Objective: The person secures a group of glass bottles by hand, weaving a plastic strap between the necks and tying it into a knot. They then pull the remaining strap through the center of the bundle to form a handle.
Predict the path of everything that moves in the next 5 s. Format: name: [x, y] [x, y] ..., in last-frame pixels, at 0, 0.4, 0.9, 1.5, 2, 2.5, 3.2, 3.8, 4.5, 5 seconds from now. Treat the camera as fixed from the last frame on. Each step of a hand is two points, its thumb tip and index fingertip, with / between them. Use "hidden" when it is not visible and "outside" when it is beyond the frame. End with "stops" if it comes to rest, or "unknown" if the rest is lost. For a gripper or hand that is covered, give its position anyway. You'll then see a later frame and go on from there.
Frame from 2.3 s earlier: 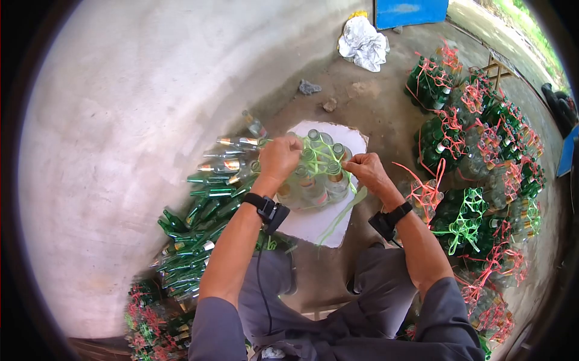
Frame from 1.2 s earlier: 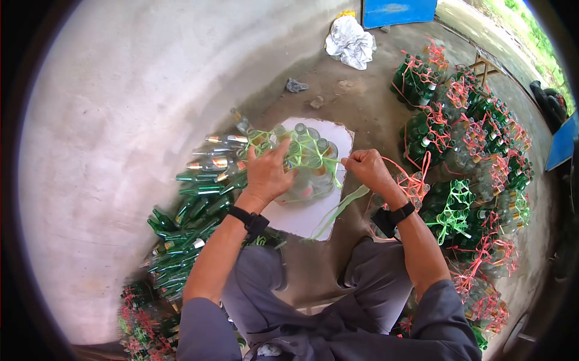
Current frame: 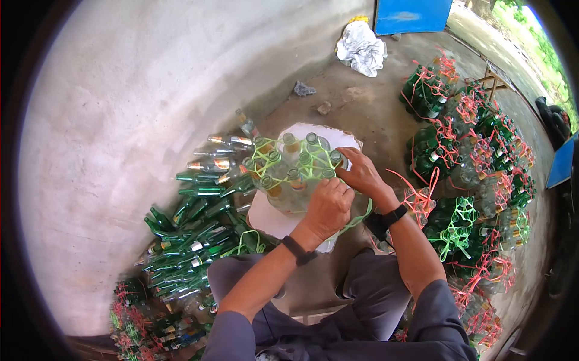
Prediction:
bundle of clear glass bottles: [295, 171] [293, 172] [286, 174] [275, 181] [278, 179] [278, 180] [279, 179] [282, 177] [282, 177] [278, 180]
light green plastic strap: [324, 172] [320, 171] [312, 182] [295, 195] [299, 196] [296, 196] [299, 194] [302, 188] [302, 192] [296, 196]
left hand: [348, 199]/[348, 200] [350, 198]/[348, 200] [328, 217]/[327, 219] [311, 235]/[306, 237] [311, 235]/[307, 236] [310, 235]/[306, 237] [316, 233]/[311, 234] [314, 231]/[312, 230] [310, 231]/[305, 234] [304, 235]/[299, 237]
right hand: [339, 168]/[339, 149] [338, 167]/[332, 149] [327, 174]/[334, 175] [306, 195]/[319, 199] [311, 195]/[324, 199] [322, 185]/[325, 171] [313, 177]/[316, 166] [313, 180]/[323, 174] [316, 178]/[322, 176] [312, 180]/[319, 180]

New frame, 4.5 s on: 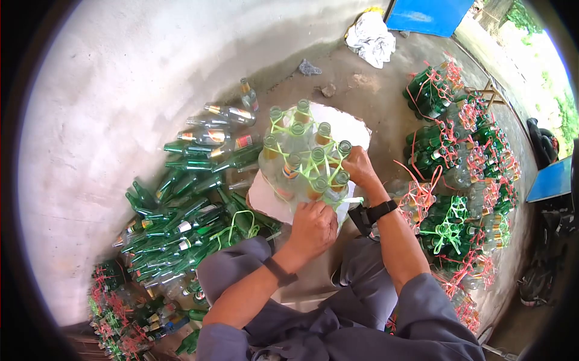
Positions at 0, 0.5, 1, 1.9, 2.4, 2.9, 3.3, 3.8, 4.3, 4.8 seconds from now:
bundle of clear glass bottles: [304, 157] [300, 160] [303, 162] [306, 169] [305, 168] [312, 169] [315, 165] [315, 163] [311, 162] [302, 169]
light green plastic strap: [325, 175] [318, 179] [319, 185] [317, 200] [317, 191] [324, 191] [322, 184] [325, 182] [323, 183] [334, 197]
left hand: [334, 217]/[330, 220] [327, 221]/[322, 223] [317, 220]/[310, 223] [332, 230]/[327, 232] [343, 231]/[346, 226] [321, 220]/[326, 205] [315, 197]/[320, 184] [314, 194]/[315, 183] [316, 194]/[317, 182] [317, 185]/[318, 183]
right hand: [337, 162]/[342, 160] [335, 163]/[339, 163] [345, 171]/[342, 166] [361, 169]/[356, 180] [322, 210]/[320, 213] [326, 213]/[318, 214] [330, 206]/[323, 210] [329, 208]/[326, 212] [326, 206]/[331, 211] [364, 219]/[363, 224]

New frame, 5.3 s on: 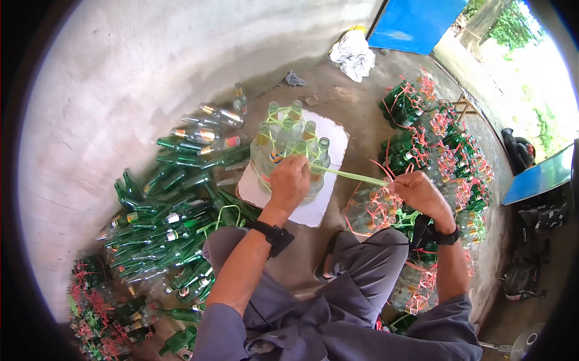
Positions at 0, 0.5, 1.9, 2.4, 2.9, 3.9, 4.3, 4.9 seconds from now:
bundle of clear glass bottles: [289, 153] [288, 153] [284, 149] [283, 151] [282, 151] [279, 149] stops
light green plastic strap: [339, 173] [347, 167] [308, 159] [307, 163] [306, 155] [297, 154] stops
left hand: [306, 166]/[306, 162] [307, 165]/[306, 163] [302, 167]/[303, 164] [298, 167]/[298, 165] [299, 169]/[298, 165] [300, 169]/[300, 165] [301, 173]/[302, 167] [303, 180]/[304, 169]
right hand: [392, 186]/[393, 193] [410, 161]/[424, 175] [317, 176]/[322, 174] [315, 169]/[317, 171] [324, 156]/[325, 158] [309, 154]/[307, 155] [307, 157]/[309, 152] [300, 159]/[307, 154]

